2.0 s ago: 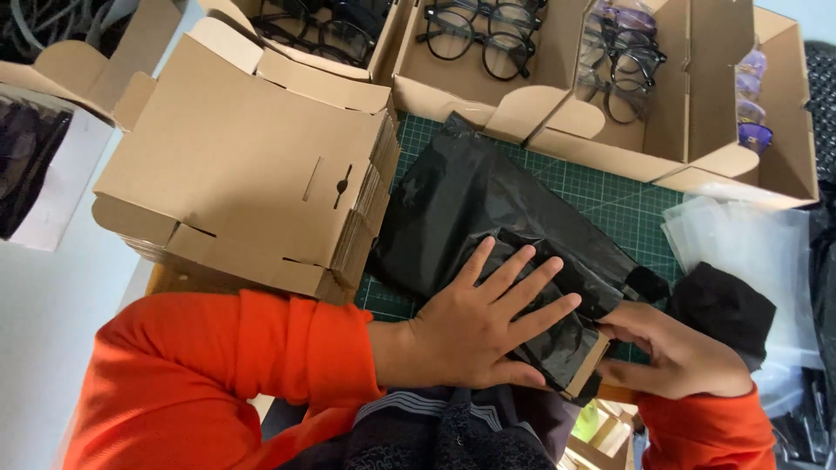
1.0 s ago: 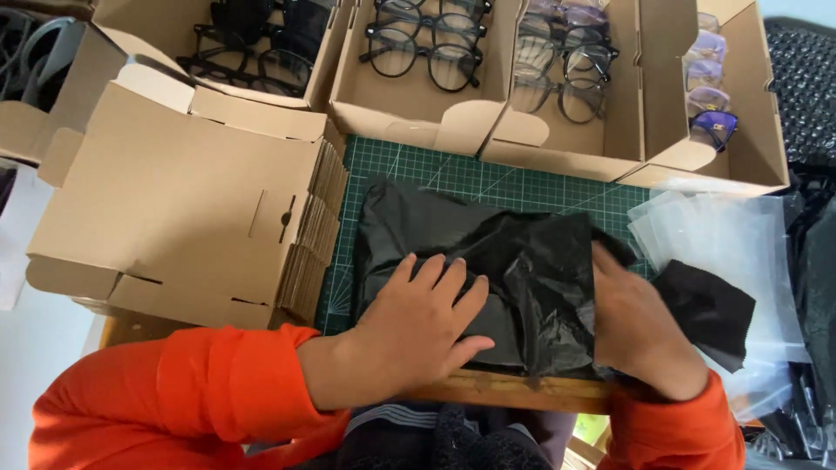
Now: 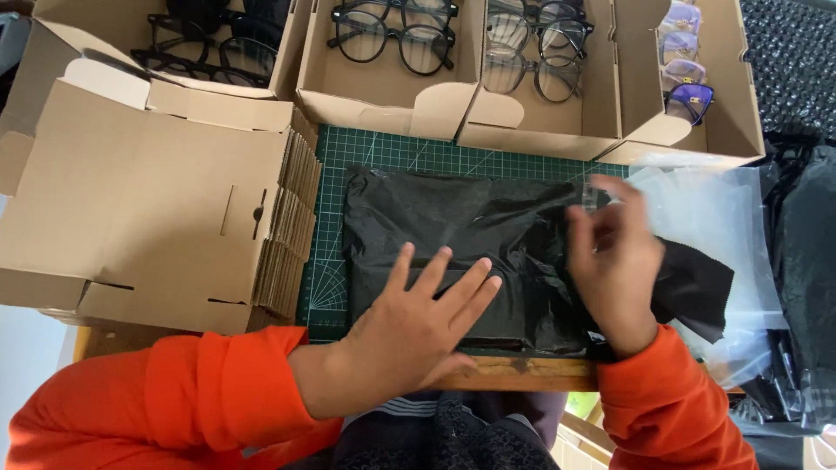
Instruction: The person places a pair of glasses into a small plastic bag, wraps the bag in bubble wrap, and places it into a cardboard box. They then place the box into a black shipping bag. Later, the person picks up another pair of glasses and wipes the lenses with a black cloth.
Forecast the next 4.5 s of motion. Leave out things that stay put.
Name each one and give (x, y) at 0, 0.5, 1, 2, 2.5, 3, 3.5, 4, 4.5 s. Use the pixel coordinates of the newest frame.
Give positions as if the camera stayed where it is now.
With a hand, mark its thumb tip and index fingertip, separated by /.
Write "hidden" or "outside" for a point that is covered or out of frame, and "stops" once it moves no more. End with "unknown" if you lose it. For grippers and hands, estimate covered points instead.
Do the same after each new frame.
black plastic shipping bag: (473, 258) (471, 252) (466, 256) (470, 278) (502, 265) (497, 259) (512, 284) (513, 272) (520, 284)
left hand: (477, 369)/(494, 280) (433, 358)/(455, 256) (410, 348)/(426, 286) (434, 306)/(422, 229) (429, 317)/(425, 226) (440, 310)/(429, 222) (468, 359)/(476, 261) (462, 357)/(448, 256) (464, 375)/(452, 277)
right hand: (567, 219)/(588, 195) (487, 361)/(490, 295) (508, 351)/(500, 279) (537, 276)/(534, 242) (592, 235)/(603, 212) (546, 276)/(536, 216) (564, 261)/(581, 219) (576, 277)/(623, 233) (466, 334)/(540, 285)

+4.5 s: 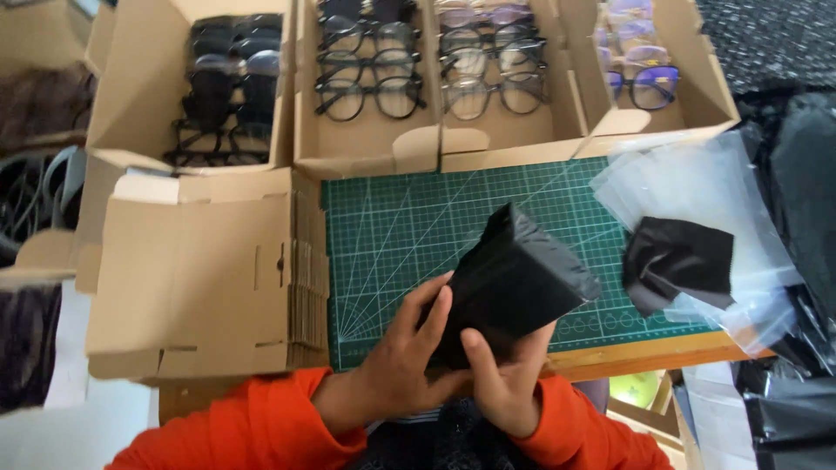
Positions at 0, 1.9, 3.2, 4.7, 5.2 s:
black round-frame glasses: hidden hidden (191, 122) (456, 274) (456, 280)
left hand: (479, 373)/(445, 291) (482, 384)/(500, 335) (470, 372)/(481, 347) (425, 270)/(448, 261) (416, 288)/(439, 282)

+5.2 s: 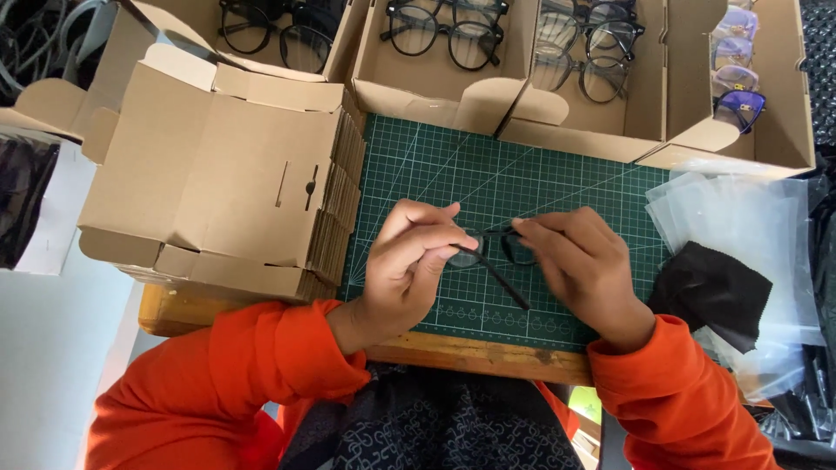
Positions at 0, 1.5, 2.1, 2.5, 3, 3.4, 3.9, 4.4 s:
black round-frame glasses: (489, 244) (522, 264) (547, 206) (547, 207) (527, 261) (521, 246) (528, 210) (515, 205)
left hand: (449, 239)/(476, 239) (443, 215)/(452, 174) (436, 209)/(454, 181) (436, 207)/(455, 182) (448, 230)/(455, 188) (448, 230)/(448, 199) (439, 233)/(444, 237) (454, 244)/(442, 240)
right hand: (527, 232)/(517, 224) (611, 216)/(596, 210) (618, 219)/(612, 201) (624, 220)/(615, 199) (626, 220)/(619, 212) (629, 225)/(725, 225) (629, 237)/(642, 245) (618, 245)/(627, 239)

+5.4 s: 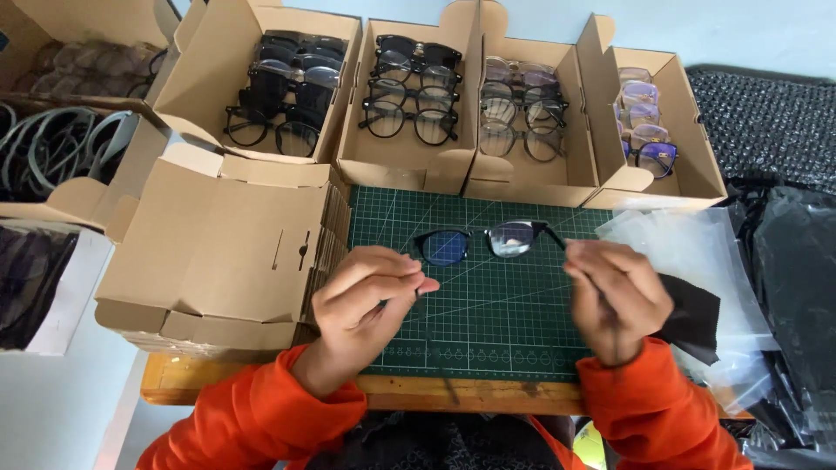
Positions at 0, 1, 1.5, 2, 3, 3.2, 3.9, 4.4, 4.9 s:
black round-frame glasses: (478, 240) (472, 244) (438, 254) (476, 263) (489, 319) (484, 308) (478, 284) (465, 335) (470, 329)
black cleaning cloth: (684, 317) (684, 317) (684, 317) (684, 317) (684, 317) (684, 317) (684, 317) (662, 295) (520, 266)
left hand: (429, 288)/(417, 283) (455, 338)/(452, 332) (431, 292)/(404, 256) (414, 272)/(419, 268) (419, 268)/(434, 269) (415, 260)/(427, 267) (451, 301)/(447, 283) (484, 261)/(486, 248) (470, 271)/(477, 257)
right hand: (579, 258)/(585, 250) (458, 365)/(466, 331) (523, 318)/(511, 317) (589, 319)/(571, 309) (567, 252)/(563, 215) (552, 250)/(549, 221) (682, 291)/(691, 265) (649, 274)/(668, 290) (522, 242)/(538, 268)

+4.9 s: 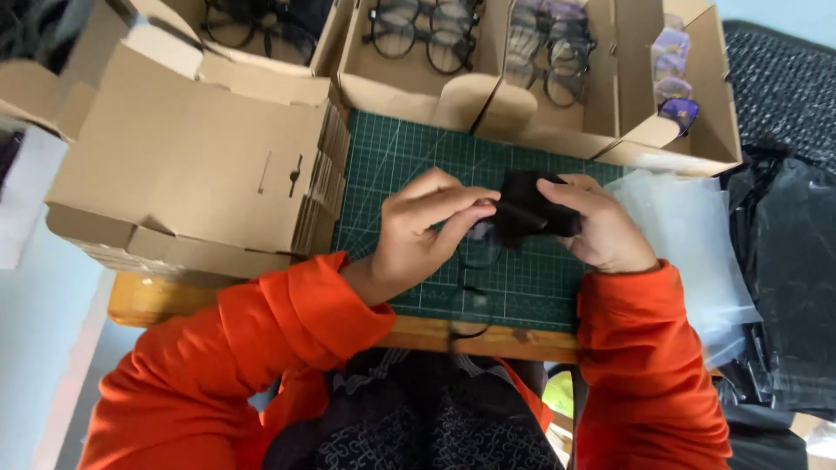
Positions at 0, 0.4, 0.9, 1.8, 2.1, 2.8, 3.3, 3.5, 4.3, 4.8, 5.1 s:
black round-frame glasses: (479, 265) (487, 263) (478, 275) (558, 201) (540, 203) (539, 204) (544, 199) (545, 200) (542, 204) (543, 212) (550, 207)
black cleaning cloth: (533, 206) (515, 230) (489, 255) (600, 180) (573, 192) (571, 194) (579, 180) (583, 178) (591, 181) (570, 195) (587, 192)
left hand: (486, 204)/(497, 188) (485, 206)/(497, 194) (496, 229)/(507, 204) (506, 242)/(516, 234) (506, 250)/(523, 250) (507, 251)/(524, 255) (509, 252)/(524, 255) (508, 252)/(523, 255) (502, 257)/(518, 262) (501, 258)/(520, 262) (508, 252)/(526, 259)
right hand: (536, 181)/(550, 211) (522, 243)/(525, 204) (489, 223)/(514, 204) (596, 159)/(645, 134) (563, 168)/(611, 121) (568, 181)/(593, 136) (569, 177)/(589, 141) (575, 172)/(593, 139) (575, 176)/(590, 144) (561, 187)/(577, 146) (569, 184)/(583, 148)

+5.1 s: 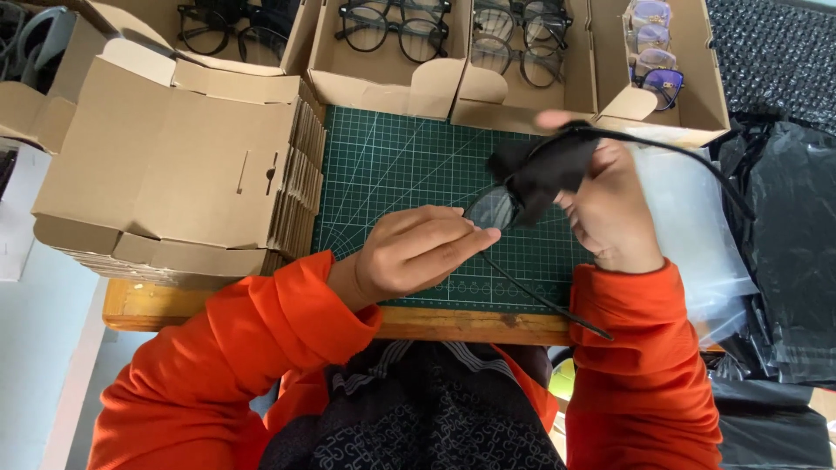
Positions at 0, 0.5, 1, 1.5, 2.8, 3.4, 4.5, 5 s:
black round-frame glasses: (517, 187) (515, 187) (514, 157) (503, 158) (500, 175) (499, 168) (481, 163) (456, 142)
black cleaning cloth: (543, 167) (541, 174) (580, 150) (538, 162) (534, 174) (531, 172) (544, 171) (522, 198)
left hand: (472, 234)/(490, 239) (476, 236)/(494, 240) (457, 208)/(471, 205) (454, 204)/(464, 193) (458, 213)/(474, 213) (459, 218)/(475, 222) (466, 234)/(476, 235) (451, 213)/(461, 215)
right hand: (540, 164)/(551, 126) (552, 148)/(564, 119) (568, 138)/(623, 130) (543, 156)/(532, 158) (536, 161)/(530, 177) (536, 161)/(527, 174) (545, 163)/(546, 159) (514, 191)/(518, 185)

